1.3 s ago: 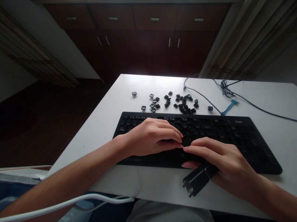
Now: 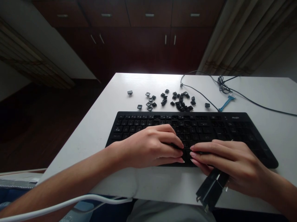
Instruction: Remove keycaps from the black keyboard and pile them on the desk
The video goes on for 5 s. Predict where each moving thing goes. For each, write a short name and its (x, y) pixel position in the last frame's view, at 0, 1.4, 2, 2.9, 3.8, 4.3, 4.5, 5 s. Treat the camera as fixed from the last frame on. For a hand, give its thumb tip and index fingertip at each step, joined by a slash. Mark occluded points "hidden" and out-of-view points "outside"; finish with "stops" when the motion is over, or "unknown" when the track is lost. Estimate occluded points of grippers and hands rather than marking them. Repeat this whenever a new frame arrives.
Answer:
black wire keycap puller: (213, 186) (237, 116) (205, 110) (221, 104) (237, 134) (232, 142) (226, 145) (221, 148)
left hand: (183, 161)/(182, 160) (184, 163)/(183, 162) (188, 156)/(188, 154) (181, 150)/(181, 137) (192, 165)/(187, 157) (192, 162)/(188, 159) (191, 160)/(188, 158) (183, 160)/(184, 154)
right hand: (202, 161)/(194, 158) (255, 82)/(239, 111) (203, 92)/(197, 111) (211, 95)/(203, 102) (230, 113)/(221, 143) (210, 124)/(215, 149) (203, 132)/(208, 153) (198, 134)/(204, 153)

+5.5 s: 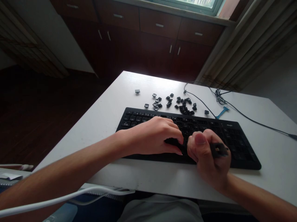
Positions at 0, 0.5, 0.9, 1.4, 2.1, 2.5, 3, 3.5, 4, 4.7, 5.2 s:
black wire keycap puller: (217, 150) (228, 128) (232, 131) (228, 132) (220, 130) (218, 130) (217, 129) (219, 125) (197, 133) (232, 110) (226, 112)
black keycap: hidden hidden hidden hidden (182, 138) (180, 132) hidden hidden hidden hidden hidden
left hand: (182, 153)/(183, 146) (179, 146)/(182, 147) (183, 149)/(187, 150) (181, 155)/(192, 150) (181, 141)/(187, 140) (178, 134)/(183, 131) (185, 133)/(190, 124) (187, 133)/(196, 131) (182, 110)/(182, 111) (185, 158)/(197, 147) (184, 162)/(194, 154)
right hand: (198, 134)/(204, 151) (232, 112)/(225, 128) (226, 114)/(225, 133) (223, 113)/(223, 132) (224, 111)/(221, 122) (231, 108)/(219, 121) (239, 108)/(218, 123) (250, 100)/(221, 118) (210, 122)/(189, 127) (244, 97)/(237, 110) (231, 100)/(226, 110)

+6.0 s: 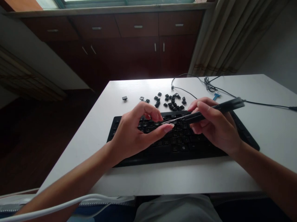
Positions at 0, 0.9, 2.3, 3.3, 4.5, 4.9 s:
black wire keycap puller: (211, 112) (243, 142) (237, 136) (212, 130) (210, 135) (210, 130)
left hand: (170, 128)/(162, 122) (170, 133)/(170, 128) (136, 102)/(136, 98) (179, 152)/(176, 150) stops
right hand: (198, 103)/(193, 113) (202, 145)/(199, 144) (197, 142)/(208, 155) (189, 144)/(202, 143) (191, 145)/(199, 145) (190, 145)/(200, 150)

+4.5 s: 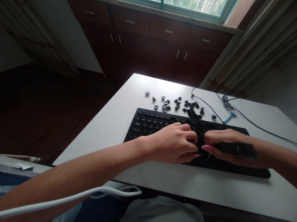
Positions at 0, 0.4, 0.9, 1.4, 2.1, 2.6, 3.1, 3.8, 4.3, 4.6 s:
black wire keycap puller: (232, 149) (231, 144) (209, 139) (213, 136) (212, 142) (211, 134) (227, 140) (225, 139) (233, 142) (229, 142)
left hand: (199, 156)/(191, 154) (199, 156)/(192, 154) (198, 155)/(194, 153) (197, 156)/(198, 154) (196, 155)/(201, 153) stops
right hand: (209, 153)/(218, 156) (207, 153)/(216, 161) (204, 154)/(212, 162) (204, 151)/(212, 160) (209, 155)/(214, 158) (203, 148)/(213, 159) (207, 149)/(215, 160) (207, 149)/(216, 160) (212, 154)/(220, 168) (209, 153)/(217, 166)

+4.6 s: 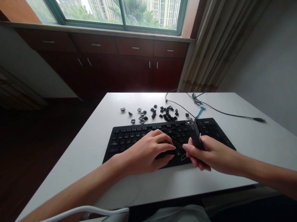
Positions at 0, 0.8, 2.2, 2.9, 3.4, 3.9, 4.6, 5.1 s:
black wire keycap puller: (196, 136) (188, 148) (185, 182) (189, 181) (191, 182) (183, 178) (186, 177) (193, 125)
black keycap: hidden hidden (176, 156) (176, 156) (176, 156) hidden hidden (181, 135)
left hand: (173, 157)/(178, 151) (173, 156)/(175, 154) (174, 157)/(175, 154) (173, 156)/(176, 153) (173, 156)/(176, 153) (171, 151)/(176, 152) (171, 150)/(176, 151) (178, 160)/(179, 151)
right hand: (182, 151)/(192, 161) (187, 159)/(194, 160) (198, 160)/(196, 169) (197, 158)/(195, 165) (195, 157)/(192, 162) (196, 157)/(192, 166) (198, 155)/(197, 164) (189, 136)/(194, 137)

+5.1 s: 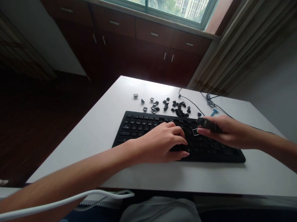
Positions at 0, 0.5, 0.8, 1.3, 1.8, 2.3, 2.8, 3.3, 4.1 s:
black wire keycap puller: (209, 125) (208, 113) (206, 104) (204, 123) (200, 134) (198, 135) (192, 133) (187, 142) (208, 139)
black keycap: (195, 132) (194, 120) (193, 113) hidden hidden hidden hidden hidden hidden
left hand: (188, 155)/(189, 147) (191, 152)/(189, 152) (189, 151)/(189, 151) (187, 147)/(190, 141) (189, 154)/(188, 149) (189, 153)/(187, 150) (189, 152)/(189, 151) (189, 152)/(190, 146) (197, 157)/(198, 134)
right hand: (202, 135)/(206, 136) (197, 123)/(199, 125) (197, 113)/(197, 117) (198, 135)/(205, 142) (198, 149)/(199, 150) (199, 150)/(197, 149) (202, 151)/(196, 150) (197, 151)/(194, 149) (194, 150)/(197, 155)

